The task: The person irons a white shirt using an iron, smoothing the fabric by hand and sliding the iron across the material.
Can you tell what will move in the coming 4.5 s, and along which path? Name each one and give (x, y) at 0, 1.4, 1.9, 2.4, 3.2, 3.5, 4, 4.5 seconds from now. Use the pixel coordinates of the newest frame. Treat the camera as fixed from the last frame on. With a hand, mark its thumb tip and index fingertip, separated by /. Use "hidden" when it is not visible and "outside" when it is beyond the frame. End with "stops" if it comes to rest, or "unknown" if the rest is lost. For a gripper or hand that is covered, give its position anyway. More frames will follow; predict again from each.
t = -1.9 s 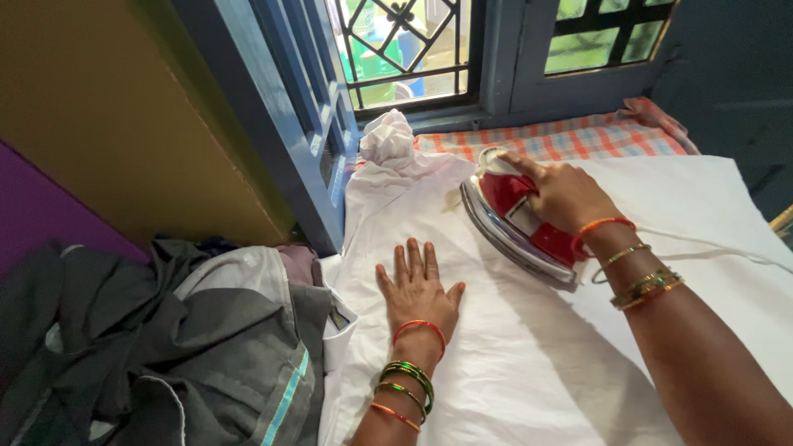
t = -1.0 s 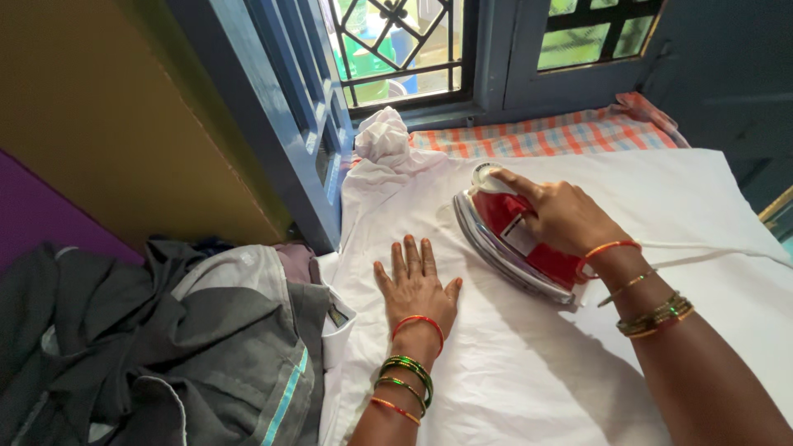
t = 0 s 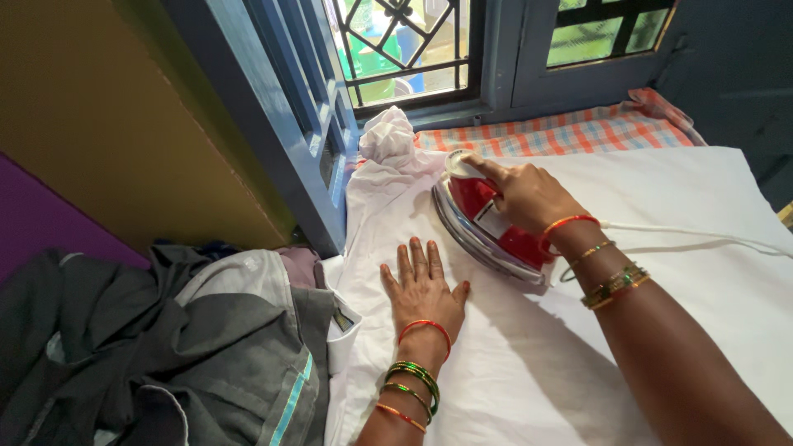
red and white clothes iron: (493, 224) (554, 206) (612, 204) (666, 195) (718, 206) (739, 219) (742, 191) (745, 219)
right hand: (501, 198)/(467, 152) (583, 172)/(549, 136) (639, 171)/(616, 127) (699, 169)/(677, 116) (757, 179)/(747, 128) (773, 193)/(771, 142) (770, 159)/(780, 113) (778, 198)/(779, 146)

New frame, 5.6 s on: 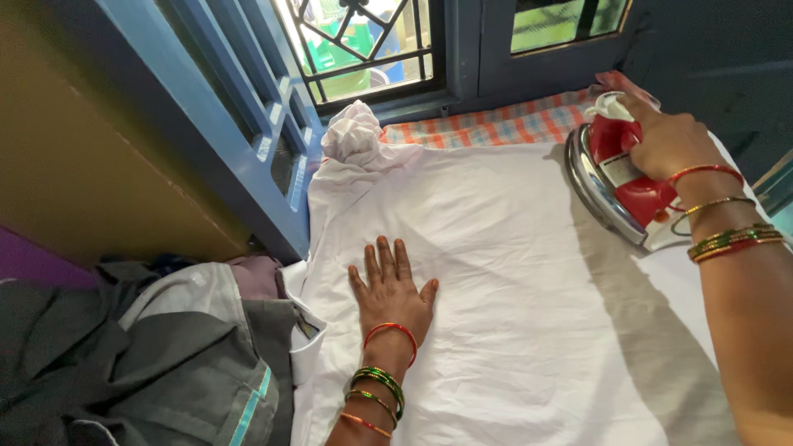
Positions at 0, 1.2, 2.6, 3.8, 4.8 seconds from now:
red and white clothes iron: (619, 176) (582, 179) (543, 194) (525, 219) (505, 229)
right hand: (642, 152)/(627, 95) (603, 151)/(578, 101) (564, 168)/(537, 118) (538, 197)/(510, 144) (516, 206)/(488, 153)

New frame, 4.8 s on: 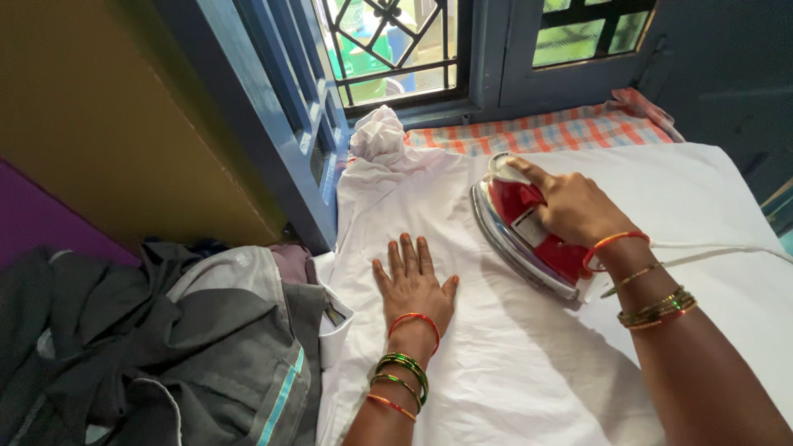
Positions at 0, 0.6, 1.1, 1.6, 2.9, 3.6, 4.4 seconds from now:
red and white clothes iron: (529, 230) (497, 204) (492, 208) (507, 241) (490, 244) (453, 221) (448, 228)
left hand: (453, 277)/(419, 236) (452, 276)/(418, 236) (453, 276)/(419, 235) (453, 277)/(417, 236) (418, 261)/(377, 233) (395, 254)/(358, 219) (407, 273)/(341, 215)
right hand: (541, 209)/(516, 157) (514, 179)/(484, 135) (509, 181)/(482, 137) (511, 220)/(482, 173) (493, 225)/(458, 179) (459, 198)/(420, 159) (452, 210)/(411, 175)

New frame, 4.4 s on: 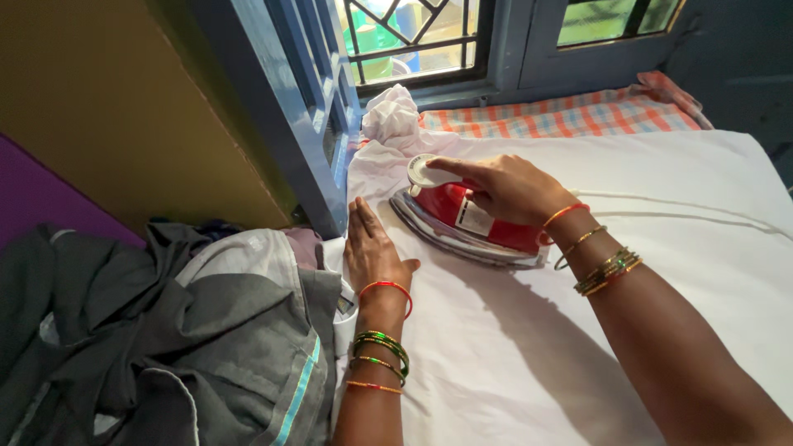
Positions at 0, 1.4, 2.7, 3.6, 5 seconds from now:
red and white clothes iron: (467, 217) (503, 184) (652, 179) (679, 158) (658, 204)
right hand: (473, 197)/(430, 159) (532, 147)/(493, 110) (684, 147)/(664, 102) (715, 129)/(697, 85) (684, 178)/(674, 124)

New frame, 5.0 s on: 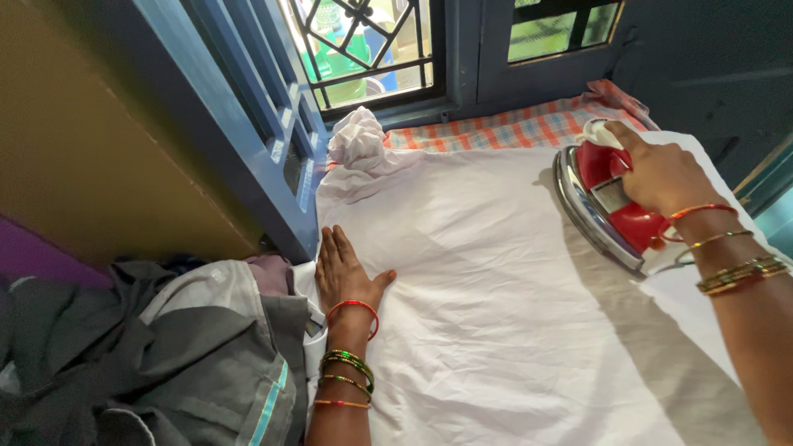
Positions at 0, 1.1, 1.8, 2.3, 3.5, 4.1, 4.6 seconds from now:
red and white clothes iron: (608, 201) (597, 304) (526, 308) (587, 346) (497, 356) (594, 374) (487, 338)
right hand: (627, 175)/(614, 125) (608, 290)/(565, 243) (536, 278)/(529, 254) (593, 326)/(574, 288) (499, 319)/(484, 305) (610, 346)/(581, 312) (492, 303)/(481, 287)

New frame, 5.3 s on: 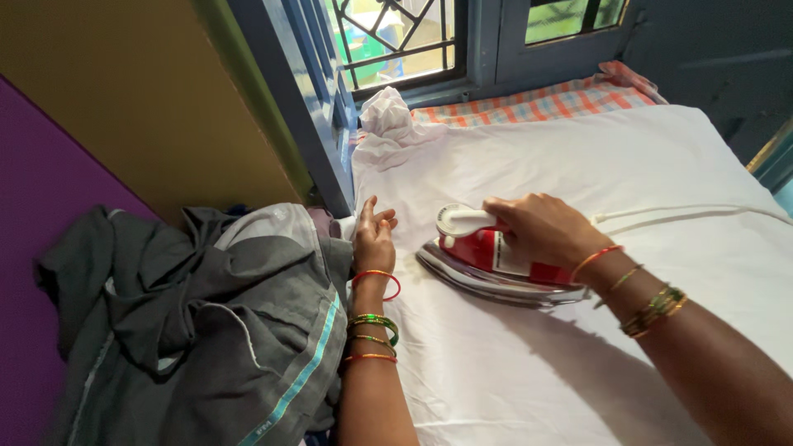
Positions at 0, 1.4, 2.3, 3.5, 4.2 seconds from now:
red and white clothes iron: (498, 258) (568, 275) (625, 264) (791, 309) outside
left hand: (383, 222)/(374, 198) (455, 227)/(426, 202) (511, 264)/(486, 227) stops
right hand: (504, 229)/(499, 219) (575, 245)/(573, 237) (629, 243)/(595, 188) (792, 280)/(747, 228) outside/(761, 262)

